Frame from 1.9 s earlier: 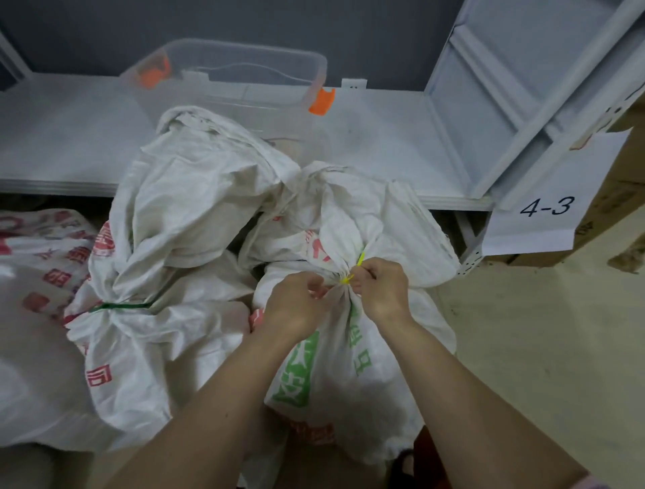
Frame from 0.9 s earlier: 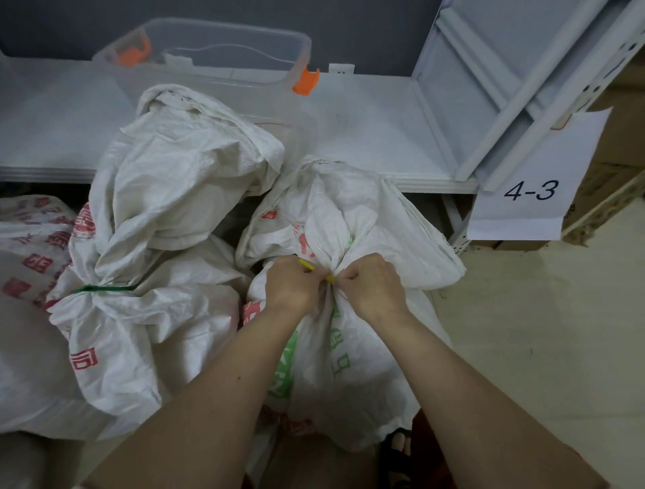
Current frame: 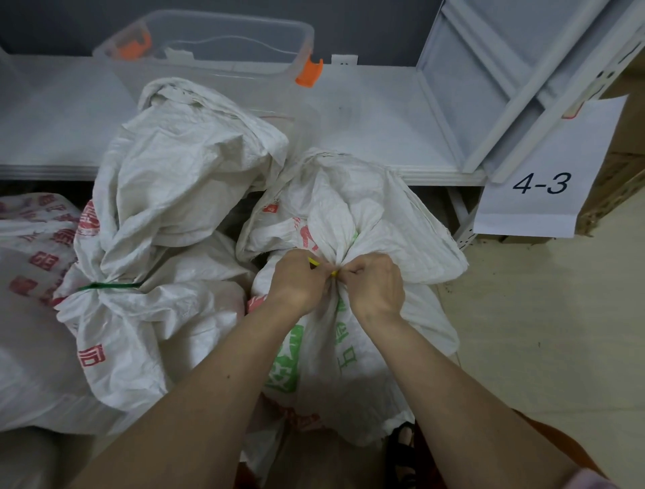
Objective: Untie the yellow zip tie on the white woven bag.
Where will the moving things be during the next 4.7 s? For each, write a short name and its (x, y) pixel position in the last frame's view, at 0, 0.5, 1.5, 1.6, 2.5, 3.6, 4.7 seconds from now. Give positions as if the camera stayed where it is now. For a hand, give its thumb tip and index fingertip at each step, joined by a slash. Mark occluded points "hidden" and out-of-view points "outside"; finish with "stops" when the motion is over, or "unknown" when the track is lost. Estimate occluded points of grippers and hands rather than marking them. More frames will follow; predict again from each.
yellow zip tie: (332, 272) (335, 286) (336, 288) (341, 281) (360, 267) (367, 267) (353, 265)
left hand: (331, 263)/(326, 286) (318, 270)/(316, 274) (325, 286)/(335, 279) (330, 285)/(340, 277) (338, 270)/(342, 270) (335, 276)/(353, 269) (342, 268)/(334, 268)
right hand: (343, 271)/(337, 274) (341, 280)/(331, 277) (334, 286)/(336, 285) (339, 282)/(339, 279) (346, 273)/(357, 287) (344, 274)/(350, 294) (351, 276)/(347, 288)

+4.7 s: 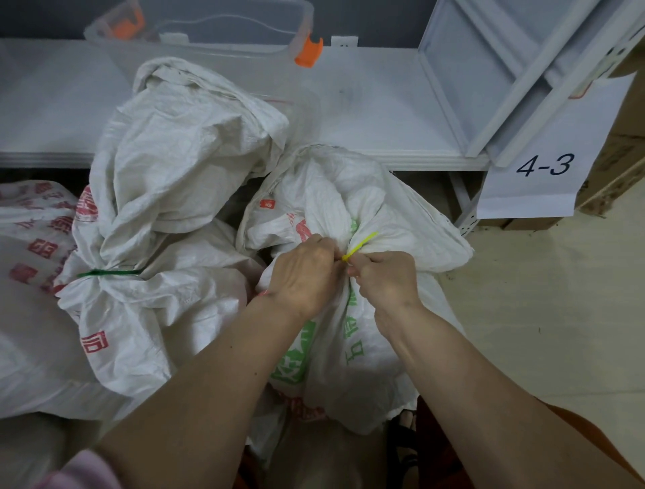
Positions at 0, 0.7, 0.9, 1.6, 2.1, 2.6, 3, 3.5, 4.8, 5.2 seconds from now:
yellow zip tie: (355, 249) (356, 250) (351, 254) (347, 263) (346, 269) (344, 270) (341, 272) (337, 273) (329, 260) (340, 222)
white woven bag with green and red print: (351, 300) (352, 303) (350, 303) (355, 303) (354, 306) (352, 308) (350, 310) (347, 310) stops
left hand: (344, 253)/(336, 253) (343, 256)/(338, 258) (343, 259)/(334, 262) (339, 268)/(341, 262) (331, 271)/(335, 268) (341, 270)/(337, 262) (338, 271)/(336, 265) (334, 271)/(332, 267) (309, 262)/(302, 257) (348, 266)/(351, 274)
right hand: (354, 260)/(349, 272) (354, 273)/(349, 274) (351, 267)/(339, 263) (350, 254)/(342, 255) (346, 263)/(332, 260) (334, 265)/(333, 260) (336, 266)/(334, 266) (336, 264)/(336, 270) (324, 260)/(333, 264) (346, 189)/(349, 186)

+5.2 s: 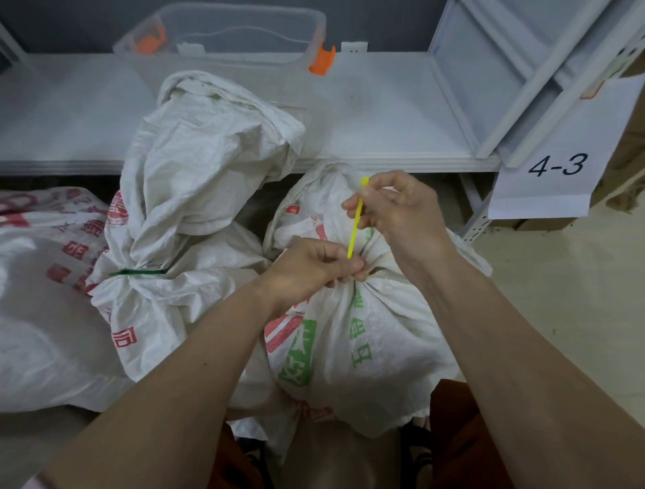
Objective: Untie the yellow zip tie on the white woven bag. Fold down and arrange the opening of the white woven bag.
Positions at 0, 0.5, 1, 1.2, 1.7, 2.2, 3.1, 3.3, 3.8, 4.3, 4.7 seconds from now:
yellow zip tie: (356, 224) (329, 141) outside (249, 31) hidden hidden hidden hidden hidden hidden hidden
white woven bag with green and red print: (363, 313) (363, 313) (363, 313) (363, 313) (360, 270) (426, 321) hidden hidden hidden hidden hidden
left hand: (363, 266)/(367, 273) (257, 161)/(245, 131) (193, 49)/(168, 11) (211, 79)/(192, 42) (326, 217)/(324, 215) (332, 168)/(300, 199) outside unknown
right hand: (361, 192)/(364, 190) (419, 131)/(423, 131) (317, 14)/(322, 8) (281, 32)/(295, 30) (349, 218)/(378, 219) (310, 251)/(304, 269) (471, 233)/(432, 240) unknown

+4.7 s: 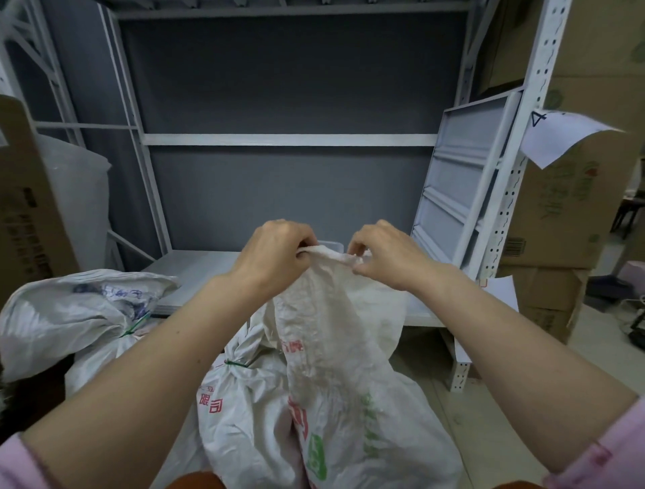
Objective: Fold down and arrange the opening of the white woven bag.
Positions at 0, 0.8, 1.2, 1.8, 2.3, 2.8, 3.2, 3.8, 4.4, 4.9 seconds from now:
white woven bag with green and red print: (358, 383) (356, 381) (357, 386) (357, 392) (355, 397) (351, 406) (348, 407) (358, 410) (367, 412) (402, 426)
left hand: (300, 247)/(315, 245) (339, 263)/(336, 262) (314, 266)/(328, 267) (355, 274)/(341, 261) (331, 289)/(330, 276) (355, 297)/(351, 290) (338, 291)/(342, 285) (364, 299)/(353, 293) (348, 294)/(349, 264) (384, 290)/(386, 294)
right hand: (352, 260)/(349, 251) (338, 268)/(346, 257) (335, 288)/(340, 278) (362, 281)/(365, 276) (393, 298)/(384, 282) (370, 292)/(369, 289) (365, 290)/(366, 287) (378, 280)/(374, 279) (411, 306)/(405, 302) (448, 285)/(433, 277)

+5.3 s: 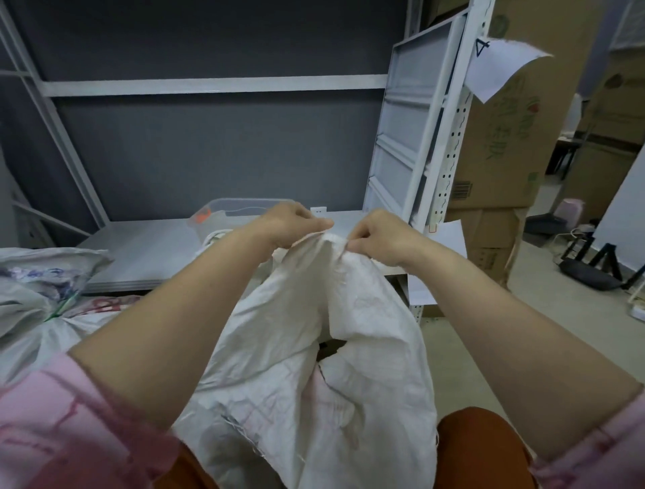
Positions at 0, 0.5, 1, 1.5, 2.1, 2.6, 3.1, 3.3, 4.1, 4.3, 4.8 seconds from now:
white woven bag with green and red print: (328, 373) (328, 372) (322, 375) (330, 377) (339, 376) (353, 378) (361, 381) (369, 381) (380, 386) (377, 383) (383, 385)
left hand: (332, 224)/(317, 232) (328, 245)/(330, 255) (338, 229)/(328, 239) (326, 247)/(332, 255) (334, 258)/(324, 272) (343, 253)/(328, 261) (327, 247)/(333, 249) (326, 239)/(319, 249) (318, 248)/(311, 245) (342, 261)/(311, 274) (304, 285)/(318, 288)
right hand: (353, 247)/(354, 258) (382, 240)/(381, 241) (357, 242)/(363, 245) (346, 258)/(336, 233) (394, 236)/(383, 238) (376, 233)/(375, 243) (342, 243)/(333, 241) (369, 230)/(367, 241) (345, 242)/(353, 254) (365, 236)/(366, 245) (380, 239)/(370, 241)

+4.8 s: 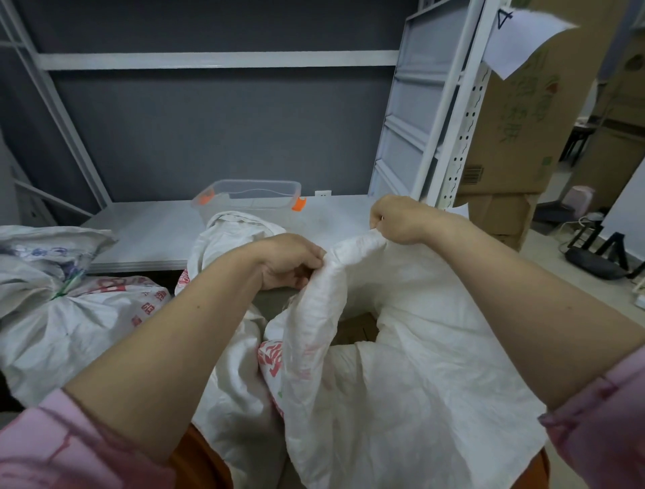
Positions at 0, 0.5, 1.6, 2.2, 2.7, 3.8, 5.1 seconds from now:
white woven bag with green and red print: (393, 368) (390, 370) (387, 375) (385, 368) (376, 378) (352, 336) (338, 339)
left hand: (314, 267)/(329, 270) (310, 254)/(310, 259) (314, 247)/(305, 265) (291, 282)/(291, 276) (313, 292)/(295, 299) (311, 262)/(317, 260) (272, 250)/(271, 234)
right hand: (393, 221)/(381, 224) (353, 237)/(345, 246) (349, 248)/(339, 257) (341, 244)/(323, 235) (334, 258)/(340, 263) (334, 270)/(341, 246) (359, 257)/(335, 245)

